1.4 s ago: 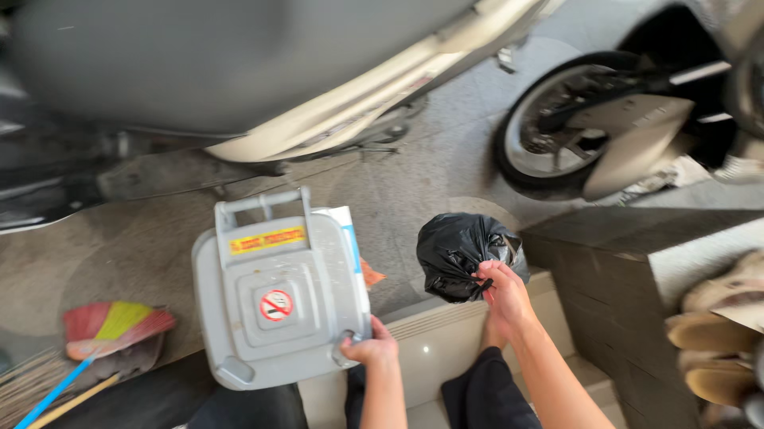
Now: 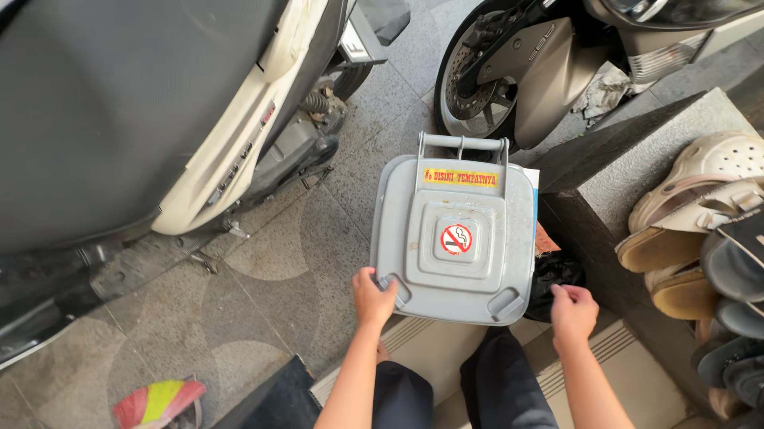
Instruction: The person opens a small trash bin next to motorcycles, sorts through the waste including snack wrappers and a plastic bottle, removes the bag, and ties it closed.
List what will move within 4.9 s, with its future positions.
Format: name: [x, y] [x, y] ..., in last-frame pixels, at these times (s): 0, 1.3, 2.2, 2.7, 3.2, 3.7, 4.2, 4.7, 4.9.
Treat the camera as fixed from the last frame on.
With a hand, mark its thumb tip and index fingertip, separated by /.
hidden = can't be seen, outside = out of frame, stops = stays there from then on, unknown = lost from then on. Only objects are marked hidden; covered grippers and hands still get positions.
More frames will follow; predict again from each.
gray trash bin with hinged lid: [455, 241] [373, 297] [343, 282] [352, 272] stops
flattened blue and white face mask box: [532, 197] [376, 269] [361, 264] [333, 272] [342, 274] [333, 284] [355, 276] [350, 274] [342, 276]
left hand: [395, 281]/[373, 269] [237, 240]/[255, 237] [191, 244]/[183, 234] [266, 281]/[256, 267] [315, 285]/[299, 277] [321, 287]/[315, 279] [324, 293]/[330, 295] [301, 315]/[292, 309] [312, 339]/[301, 329]
right hand: [557, 284]/[564, 285] [360, 67]/[384, 105] [385, 249]/[406, 226] [321, 281]/[320, 242] [335, 308]/[325, 254] [339, 339]/[320, 273] [339, 316]/[322, 282] stops

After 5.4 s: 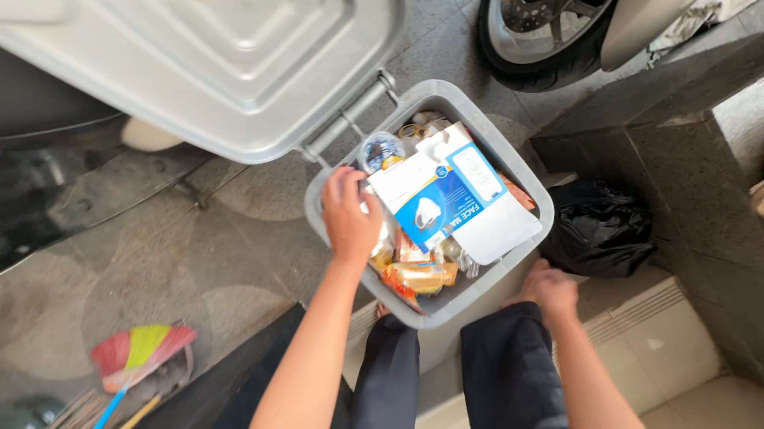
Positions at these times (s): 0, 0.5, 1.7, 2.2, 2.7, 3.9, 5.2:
flattened blue and white face mask box: [451, 198] [451, 198] [451, 198] [451, 194] [483, 192] [502, 187] [502, 187]
clear plastic cup with dark blue printed seal: [382, 154] [382, 154] [382, 154] [382, 154] [398, 155] [411, 169] [415, 174]
left hand: [368, 194]/[361, 173] [329, 218]/[331, 203] [338, 216]/[335, 223] [365, 191]/[368, 196] [389, 194]/[383, 194] [405, 199]/[405, 197] [401, 178]/[400, 179]
right hand: [541, 274]/[541, 271] [459, 261]/[463, 256] [491, 241]/[493, 236] [461, 234]/[440, 174] [380, 168]/[419, 137] [425, 185]/[440, 177] [421, 187]/[440, 180]

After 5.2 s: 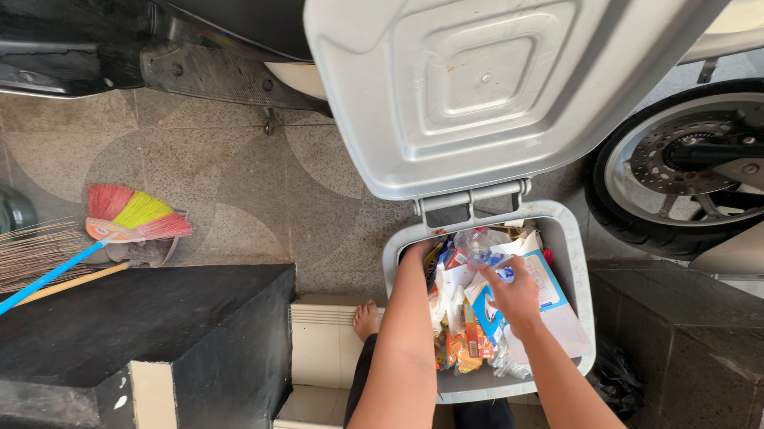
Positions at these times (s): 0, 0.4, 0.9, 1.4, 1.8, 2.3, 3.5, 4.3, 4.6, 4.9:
flattened blue and white face mask box: [534, 298] [534, 298] [534, 298] [534, 298] [534, 298] [544, 318] [539, 309] stops
clear plastic cup with blue label: [504, 273] [507, 270] [509, 275] [510, 279] [510, 279] [522, 287] [518, 297] stops
clear plastic cup with dark blue printed seal: [476, 247] [482, 245] [483, 248] [486, 247] [488, 249] [501, 254] [514, 255] stops
left hand: [447, 226]/[444, 225] [442, 230]/[437, 229] [423, 236]/[420, 234] [428, 237]/[422, 234] [430, 233]/[422, 233] [436, 254]/[430, 254] [465, 296]/[468, 293] [449, 276]/[452, 279] [444, 275]/[448, 278] [442, 272]/[447, 276]
right hand: [481, 268]/[497, 269] [483, 269]/[499, 271] [486, 273]/[495, 271] [482, 272]/[494, 278] [483, 274]/[494, 278] [515, 289]/[520, 298] [431, 270]/[431, 272] [448, 268]/[447, 261] [451, 270]/[442, 259] [451, 272]/[440, 261]

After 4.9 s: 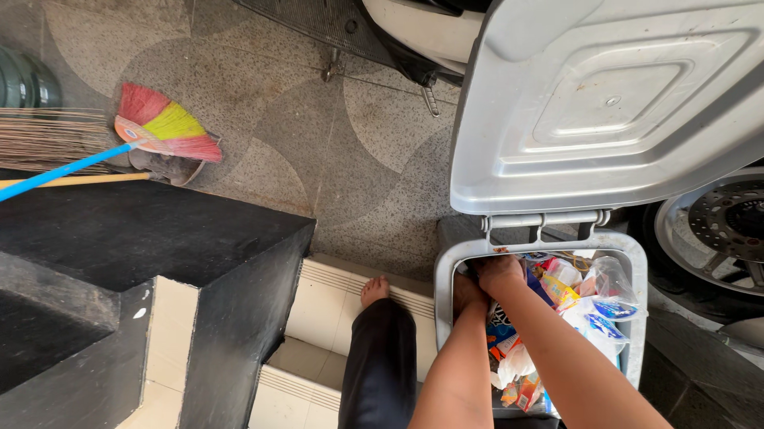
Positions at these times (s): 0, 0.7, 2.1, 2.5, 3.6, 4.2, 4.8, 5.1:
blue and yellow Taiko snack wrapper with bunched trash: [503, 324] [497, 327] [504, 318] [513, 315] [518, 308] [506, 310] [535, 324] [526, 323]
left hand: [473, 271]/[476, 276] [471, 266]/[476, 273] [476, 281]/[470, 281] [482, 281]/[471, 277] [472, 289]/[456, 282] [464, 287]/[456, 285] [471, 289]/[471, 291] [469, 282]/[468, 283]
right hand: [484, 273]/[473, 260] [481, 274]/[473, 261] [482, 262]/[475, 254] [471, 271]/[472, 268] [489, 325]/[481, 311] [503, 327]/[570, 294] [539, 327]/[551, 313] [534, 326]/[547, 308]

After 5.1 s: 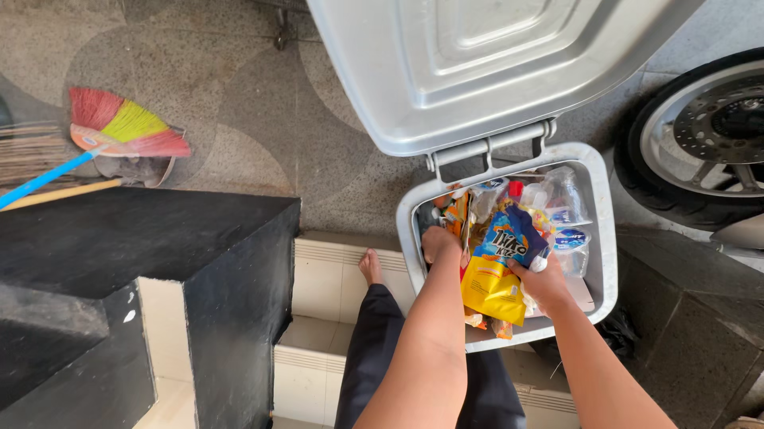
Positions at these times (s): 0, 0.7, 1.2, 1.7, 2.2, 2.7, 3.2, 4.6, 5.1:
blue and yellow Taiko snack wrapper with bunched trash: [503, 262] [506, 261] [504, 259] [505, 264] [508, 264] [478, 265] [482, 261] [494, 267] [505, 264]
left hand: [445, 235]/[444, 235] [446, 239]/[444, 238] [443, 233]/[442, 239] [443, 224]/[437, 243] [442, 234]/[439, 243] [415, 229]/[410, 235] [426, 254]/[426, 248] [422, 242]/[432, 230] [433, 251]/[429, 247]
right hand: [507, 263]/[519, 244] [511, 261]/[521, 243] [512, 255]/[524, 235] [516, 264]/[530, 244] [518, 265]/[529, 251] [494, 267]/[523, 239] [496, 263]/[516, 245] [496, 271]/[514, 260] [504, 269]/[517, 265]

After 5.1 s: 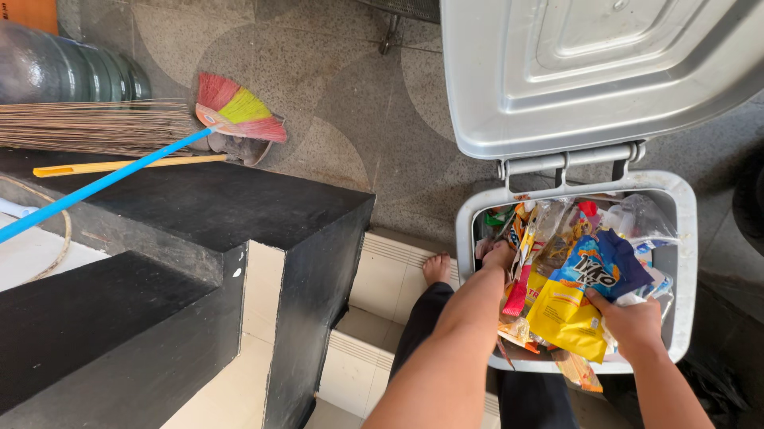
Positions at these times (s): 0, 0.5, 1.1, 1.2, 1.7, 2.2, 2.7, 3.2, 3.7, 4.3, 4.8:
blue and yellow Taiko snack wrapper with bunched trash: [583, 290] [588, 290] [580, 284] [578, 275] [591, 267] [574, 255] [563, 259] [565, 263] [565, 263] [581, 271] [553, 271]
left hand: [504, 262]/[500, 258] [506, 263]/[503, 263] [496, 276]/[497, 271] [494, 282]/[498, 278] [492, 285]/[502, 279] [505, 298]/[510, 288] [500, 277]/[504, 271] [510, 280]/[511, 273] [514, 281]/[511, 276] [502, 284]/[508, 266] [511, 288]/[519, 279]
right hand: [588, 292]/[603, 291] [596, 292]/[607, 289] [599, 295]/[659, 278] [611, 293]/[692, 267] [529, 308]/[534, 264] [532, 282]/[531, 262] [527, 296]/[525, 275] [511, 230]/[505, 212] [507, 233]/[505, 235] [539, 297]/[535, 264] [518, 273]/[514, 260]

